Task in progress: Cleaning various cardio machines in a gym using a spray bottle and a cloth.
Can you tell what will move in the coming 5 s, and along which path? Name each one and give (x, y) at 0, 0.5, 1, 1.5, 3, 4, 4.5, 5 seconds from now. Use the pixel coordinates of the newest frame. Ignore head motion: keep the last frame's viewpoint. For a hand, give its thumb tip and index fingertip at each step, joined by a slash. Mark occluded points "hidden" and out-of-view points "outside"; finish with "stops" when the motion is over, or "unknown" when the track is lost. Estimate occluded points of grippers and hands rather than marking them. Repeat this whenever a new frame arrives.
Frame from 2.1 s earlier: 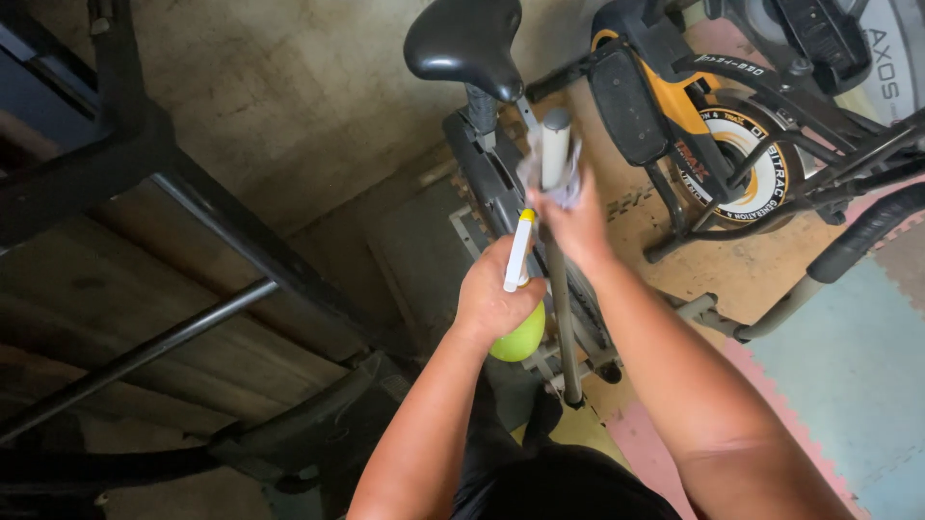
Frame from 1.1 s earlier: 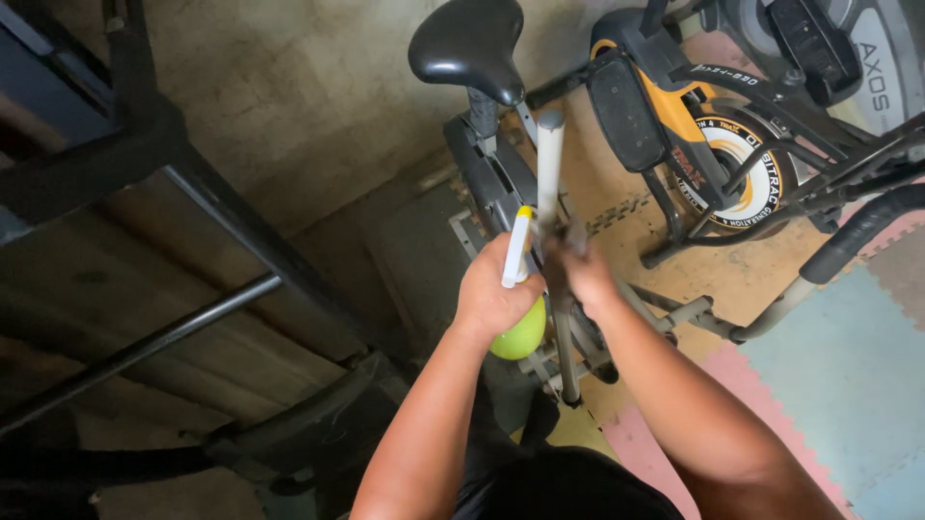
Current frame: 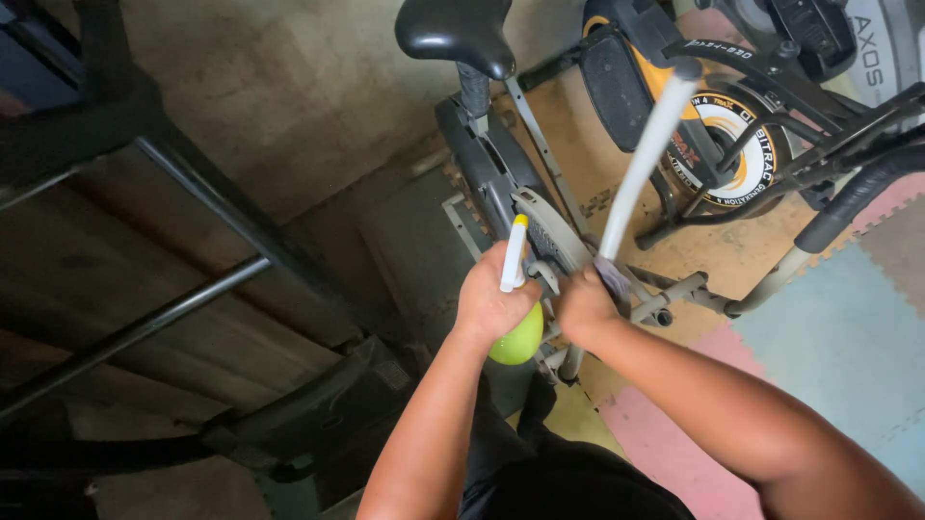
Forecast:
green spray bottle with white and yellow nozzle: (515, 306) (554, 321) (561, 330) (540, 350) (502, 302) (501, 301) (518, 312) (511, 330)
light grey cleaning cloth: (613, 280) (627, 285) (658, 263) (602, 325) (518, 216) (514, 220) (581, 267) (553, 257)
light grey elliptical swing handlebar: (622, 214) (749, 258) (754, 240) (743, 255) hidden hidden (668, 264) (668, 264)
left hand: (532, 285)/(525, 252) (578, 301)/(571, 266) (588, 314)/(581, 273) (562, 334)/(555, 299) (518, 282)/(513, 261) (521, 282)/(515, 267) (543, 295)/(535, 271) (529, 309)/(522, 288)
right hand: (561, 302)/(567, 299) (625, 309)/(632, 302) (664, 290)/(657, 277) (593, 357)/(584, 348) (523, 228)/(523, 216) (521, 229)/(518, 220) (578, 294)/(579, 277) (564, 285)/(561, 268)

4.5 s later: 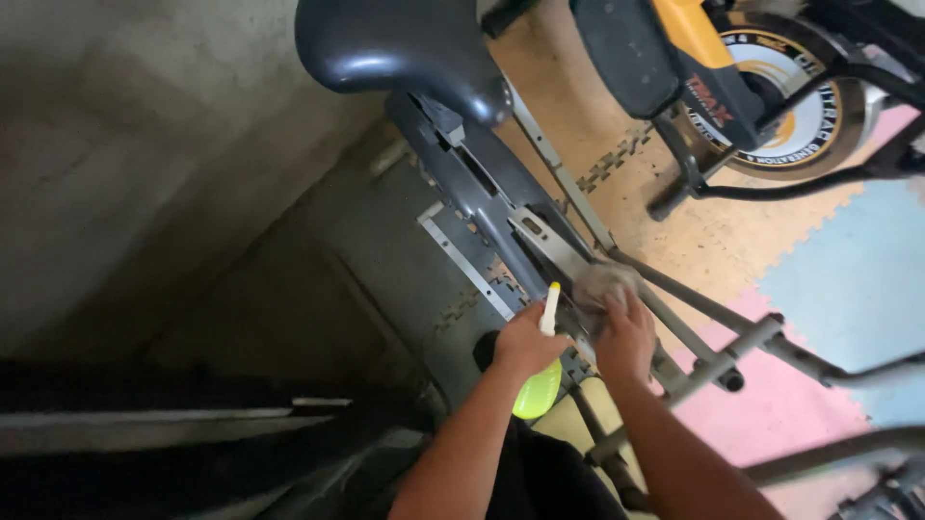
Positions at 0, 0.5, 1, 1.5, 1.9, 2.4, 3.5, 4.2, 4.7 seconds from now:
green spray bottle with white and yellow nozzle: (541, 364) (538, 390) (530, 387) (530, 383) (550, 384) (531, 398) (450, 227) (443, 209) (395, 222)
light grey cleaning cloth: (603, 286) (566, 275) (546, 276) (554, 276) (573, 288) (608, 368) (439, 42) (551, 133) (400, 64)
left hand: (568, 339)/(549, 304) (556, 363)/(539, 330) (546, 360)/(527, 330) (542, 355)/(530, 328) (564, 361)/(554, 331) (548, 374)/(533, 331) (480, 188)/(454, 162) (470, 162)/(450, 141) (405, 186)/(383, 153)
right hand: (605, 321)/(602, 298) (585, 309)/(577, 288) (546, 297)/(543, 286) (549, 299)/(549, 294) (581, 322)/(581, 306) (606, 381)/(618, 365) (464, 87)/(442, 59) (568, 146)/(558, 125) (425, 124)/(397, 97)

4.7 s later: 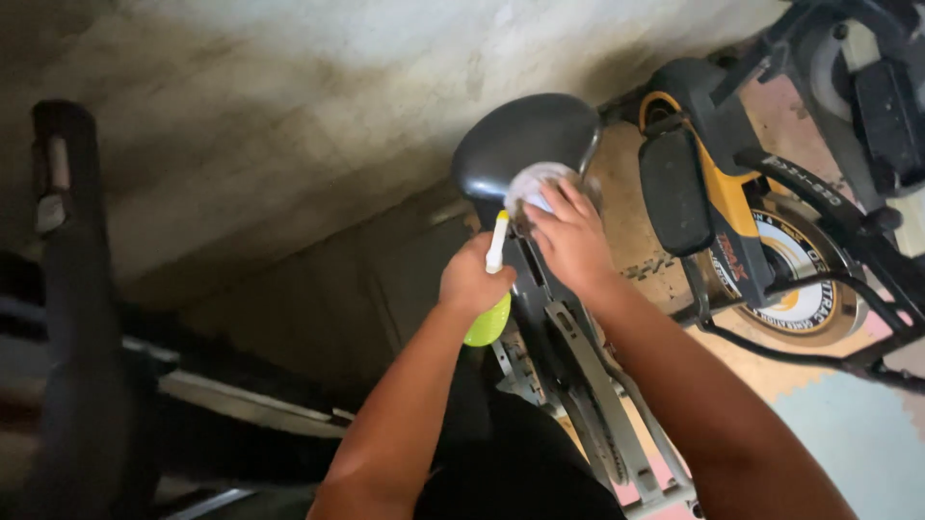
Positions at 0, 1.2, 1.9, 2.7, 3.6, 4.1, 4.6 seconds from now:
green spray bottle with white and yellow nozzle: (490, 292) (476, 296) (465, 309) (469, 289) (491, 254) stops
light grey cleaning cloth: (538, 188) (555, 227) (497, 181) (474, 165) (541, 197) (510, 110) (474, 131)
left hand: (509, 270)/(498, 238) (494, 271)/(481, 240) (477, 282)/(469, 248) (483, 265)/(470, 236) (506, 232)/(491, 193) (504, 240)/(492, 197) (500, 239)/(494, 203)
right hand: (539, 233)/(527, 209) (561, 265)/(545, 251) (492, 224)/(484, 220) (488, 197)/(466, 189) (563, 219)/(538, 219) (532, 115)/(513, 108) (500, 134)/(481, 136)

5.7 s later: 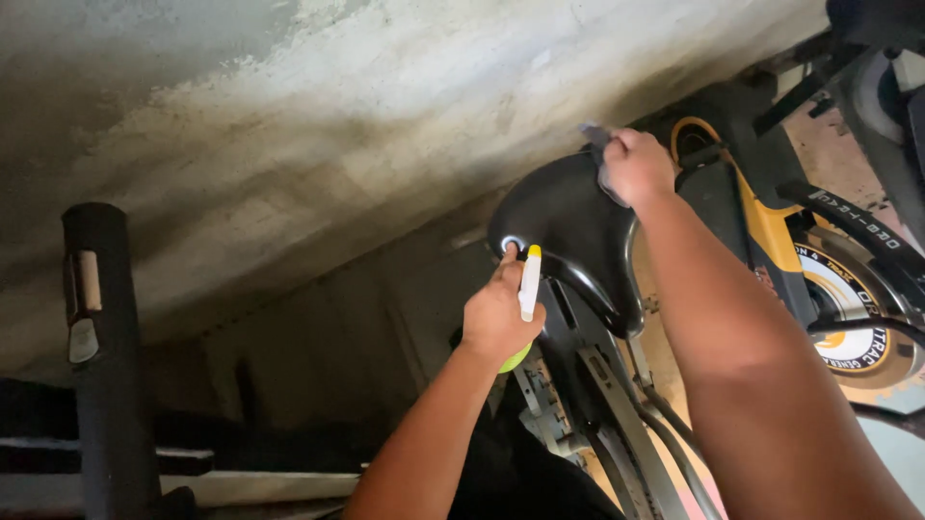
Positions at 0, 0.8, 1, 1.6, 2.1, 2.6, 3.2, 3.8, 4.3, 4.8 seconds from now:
green spray bottle with white and yellow nozzle: (520, 321) (558, 306) (558, 311) (561, 326) (560, 320) (558, 317) (558, 329) (496, 328) (506, 343) (496, 350)
light grey cleaning cloth: (604, 156) (619, 258) (624, 235) (633, 189) (619, 296) (607, 249) (619, 178) (500, 219) (611, 170) (593, 150)
left hand: (529, 301)/(521, 265) (578, 286)/(559, 234) (573, 292)/(559, 239) (574, 314)/(574, 272) (574, 311)/(568, 271) (582, 302)/(565, 260) (568, 320)/(568, 274) (511, 313)/(505, 264) (522, 325)/(516, 282) (512, 329)/(500, 288)
right hand: (612, 141)/(611, 135) (611, 307)/(614, 271) (612, 274)/(625, 239) (646, 175)/(631, 180) (625, 289)/(621, 281) (588, 291)/(621, 247) (617, 162)/(622, 163) (472, 255)/(490, 244) (604, 163)/(621, 171) (574, 158)/(594, 148)

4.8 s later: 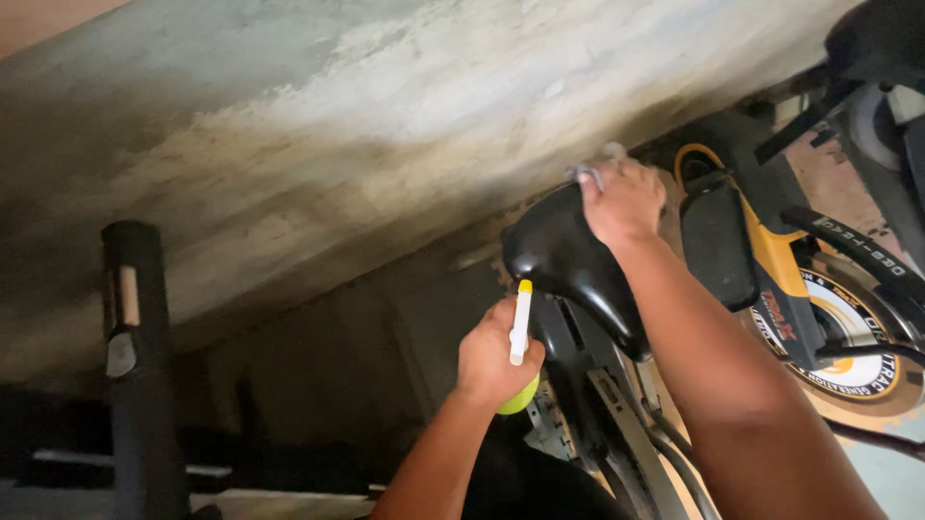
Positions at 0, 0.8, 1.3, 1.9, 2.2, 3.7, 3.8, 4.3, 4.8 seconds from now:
green spray bottle with white and yellow nozzle: (516, 361) (507, 374) (518, 390) (520, 378) (510, 363) (550, 338) (551, 340) (561, 349) (550, 353)
light grey cleaning cloth: (604, 168) (532, 240) (602, 280) (564, 269) (535, 239) (580, 210) (574, 203) (627, 233) (614, 330)
left hand: (532, 340)/(519, 300) (521, 356)/(508, 311) (533, 371)/(525, 328) (536, 361)/(529, 322) (526, 346)/(516, 306) (560, 329)/(557, 282) (557, 330)/(558, 289) (571, 336)/(573, 298) (568, 341)/(557, 294)
right hand: (586, 175)/(604, 165) (514, 295)/(502, 273) (593, 349)/(593, 336) (574, 324)/(562, 294) (531, 283)/(501, 255) (574, 240)/(572, 203) (587, 215)/(586, 179) (632, 230)/(633, 229) (627, 332)/(619, 322)

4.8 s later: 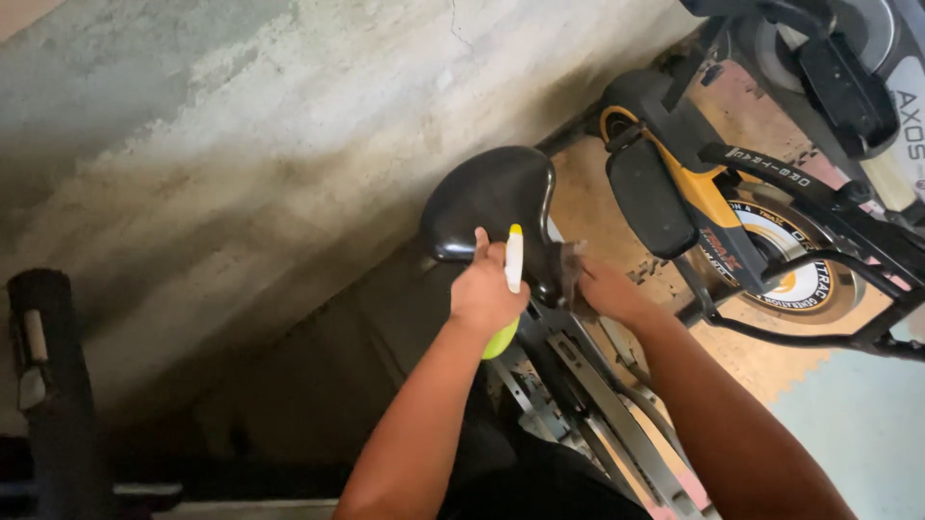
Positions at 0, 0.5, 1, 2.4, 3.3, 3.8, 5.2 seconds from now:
green spray bottle with white and yellow nozzle: (506, 303) (499, 314) (471, 333) (463, 312) (467, 308) (472, 301) (509, 283)
light grey cleaning cloth: (571, 273) (559, 280) (569, 297) (499, 156) (559, 147) (577, 263) (572, 241)
left hand: (519, 287)/(501, 247) (512, 293)/(493, 250) (483, 312)/(461, 266) (469, 291)/(452, 249) (477, 285)/(448, 241) (480, 277)/(449, 232) (525, 278)/(507, 247)
right hand: (582, 272)/(575, 265) (571, 240)/(541, 248) (578, 277)/(559, 301) (500, 141)/(512, 151) (559, 147)/(571, 127) (589, 307)/(573, 264) (580, 282)/(558, 252)

